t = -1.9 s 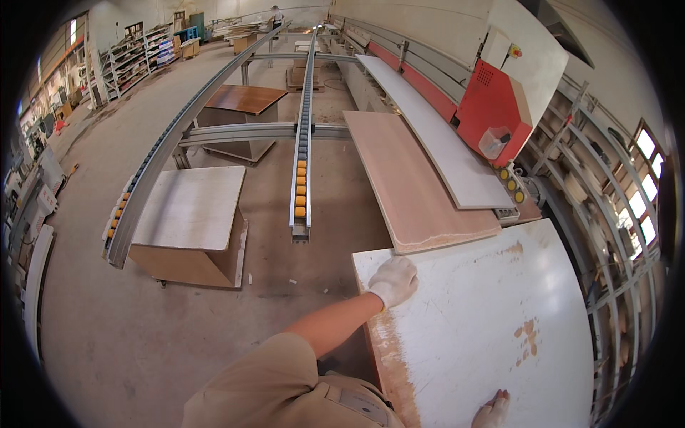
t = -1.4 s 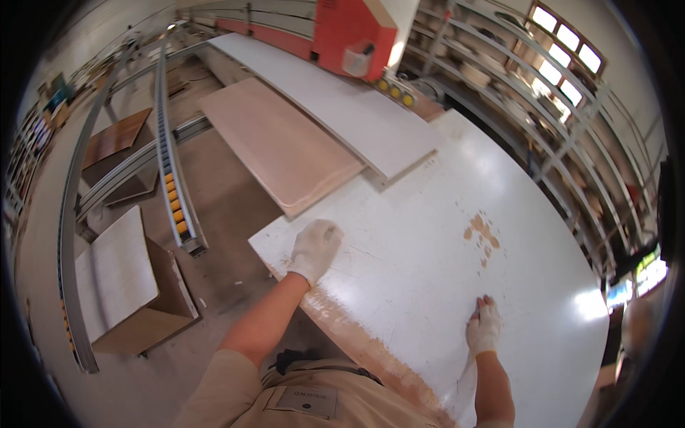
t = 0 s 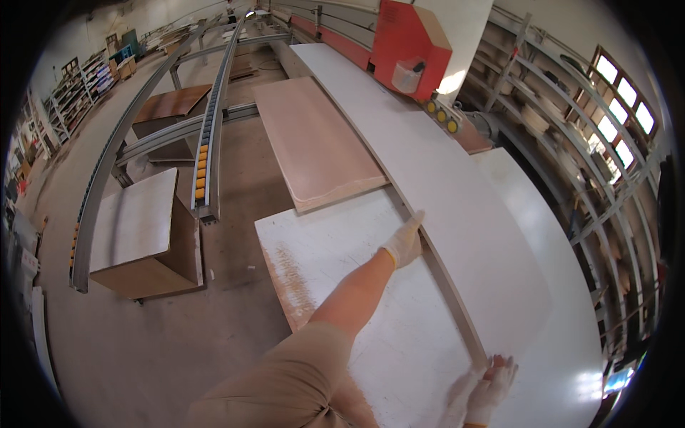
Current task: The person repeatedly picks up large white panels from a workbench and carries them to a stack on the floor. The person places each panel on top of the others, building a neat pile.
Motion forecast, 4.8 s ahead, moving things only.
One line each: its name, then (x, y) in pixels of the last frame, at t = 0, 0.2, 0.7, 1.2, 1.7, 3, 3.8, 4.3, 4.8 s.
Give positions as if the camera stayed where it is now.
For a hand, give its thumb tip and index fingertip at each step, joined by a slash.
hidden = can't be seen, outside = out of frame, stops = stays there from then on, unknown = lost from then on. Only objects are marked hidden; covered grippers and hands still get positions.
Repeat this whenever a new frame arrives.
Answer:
long white panel: (412, 155) (410, 171) (427, 196) (435, 215) (455, 248) outside hidden hidden hidden
left hand: (409, 211)/(426, 216) (393, 202)/(407, 204) (417, 223)/(416, 228) (461, 295)/(455, 310) (480, 366)/(470, 370) outside unknown
right hand: (492, 369)/(501, 354) (499, 343)/(502, 329) (532, 293)/(532, 287) (543, 293)/(540, 300) (540, 298)/(539, 308) unknown

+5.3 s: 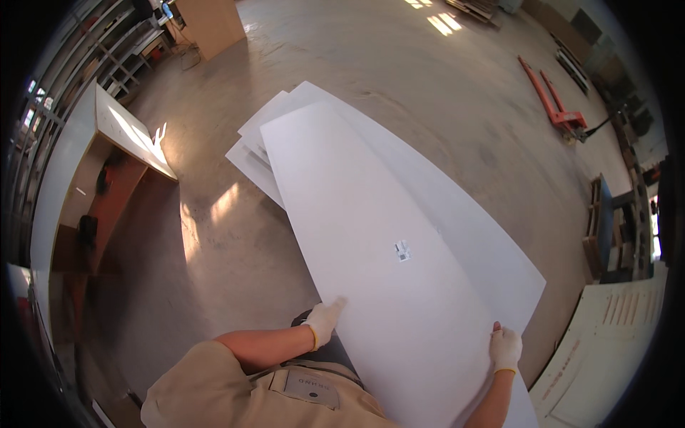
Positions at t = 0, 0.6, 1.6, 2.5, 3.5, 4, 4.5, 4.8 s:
long white panel: (385, 273) (415, 232) (425, 225) hidden hidden hidden hidden hidden
left hand: (344, 298)/(339, 314) (407, 264)/(409, 278) (366, 299)/(363, 306) (204, 351)/(212, 353) (159, 387)/(164, 384) (139, 377)/(143, 376) (62, 341)/(65, 342) (50, 331)/(51, 333)
right hand: (499, 324)/(497, 336) (503, 243)/(504, 251) (438, 297)/(439, 295) (242, 195)/(247, 197) (57, 281)/(57, 279) (51, 278)/(50, 273) (49, 265)/(48, 260) (49, 255)/(49, 249)

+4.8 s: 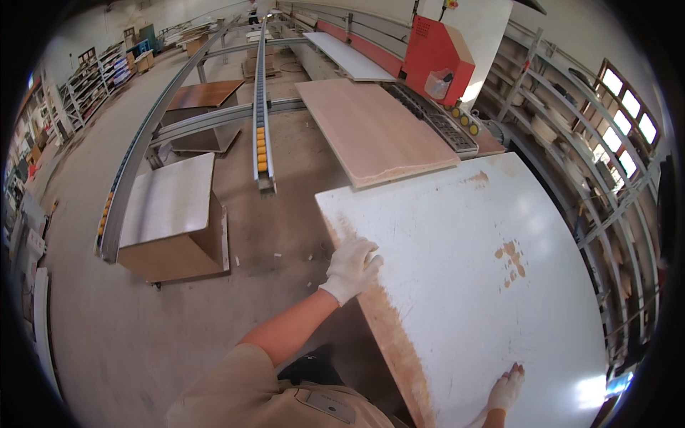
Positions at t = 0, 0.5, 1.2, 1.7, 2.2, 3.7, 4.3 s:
long white panel: (345, 56) (345, 56) (345, 56) (345, 56) (345, 56) (465, 186) (470, 233)
left hand: (376, 258)/(370, 251) (375, 250)/(368, 247) (373, 250)/(368, 244) (372, 249)/(367, 245) (370, 250)/(365, 246) (447, 212)/(454, 221) (434, 208)/(446, 211)
right hand: (507, 376)/(515, 366) (508, 374)/(516, 370) (502, 370)/(510, 366) (500, 370)/(508, 367) (501, 372)/(508, 367) (557, 273)/(557, 288) (538, 240)/(537, 257)

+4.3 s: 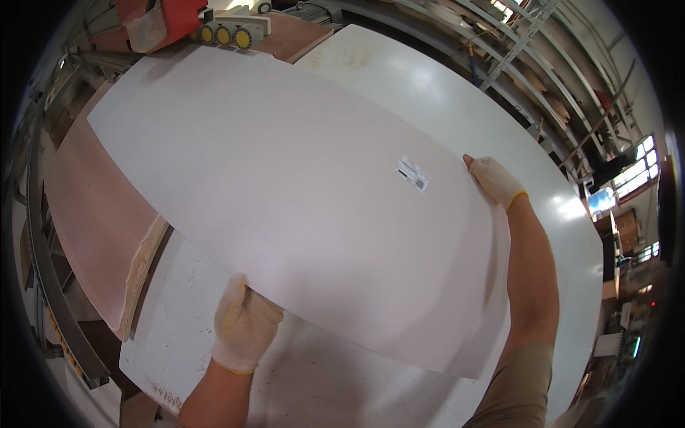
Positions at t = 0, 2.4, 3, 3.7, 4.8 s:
long white panel: (337, 209) hidden outside hidden hidden
left hand: (233, 276)/(259, 252) outside unknown

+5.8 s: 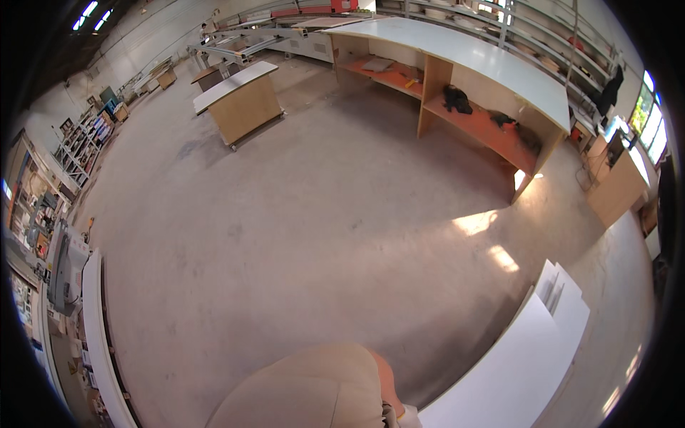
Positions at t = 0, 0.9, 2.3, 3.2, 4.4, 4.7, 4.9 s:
long white panel: (487, 401) outside outside (511, 409) hidden hidden hidden
left hand: (424, 424)/(410, 420) outside (501, 394)/(517, 388) (343, 357)/(343, 348) (393, 231)/(386, 241) (363, 203)/(357, 207) (366, 161)/(362, 166)
right hand: outside outside outside outside (486, 222)/(486, 225) (440, 179)/(441, 178) (431, 137)/(429, 139)

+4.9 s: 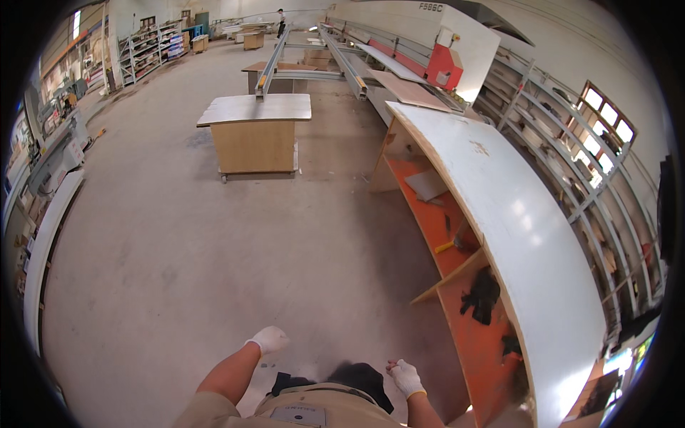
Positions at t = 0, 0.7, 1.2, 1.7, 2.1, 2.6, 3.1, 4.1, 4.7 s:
long white panel: (387, 61) (387, 61) (387, 61) (387, 61) (387, 61) (387, 61) (387, 61) (454, 118) (481, 144)
left hand: (287, 349)/(284, 345) (299, 318)/(293, 320) (312, 279)/(307, 284) (311, 249)/(307, 254) (330, 208)/(326, 211) (435, 140)/(437, 144) (441, 131)/(442, 141) (479, 163)/(479, 171) (491, 188)/(488, 193)
right hand: (390, 366)/(387, 363) (463, 205)/(467, 198) (470, 209)/(471, 208) (475, 225)/(479, 218) (480, 234)/(490, 231) (484, 206)/(491, 208) (483, 204)/(497, 201) (491, 193)/(490, 200) (499, 229)/(500, 233)

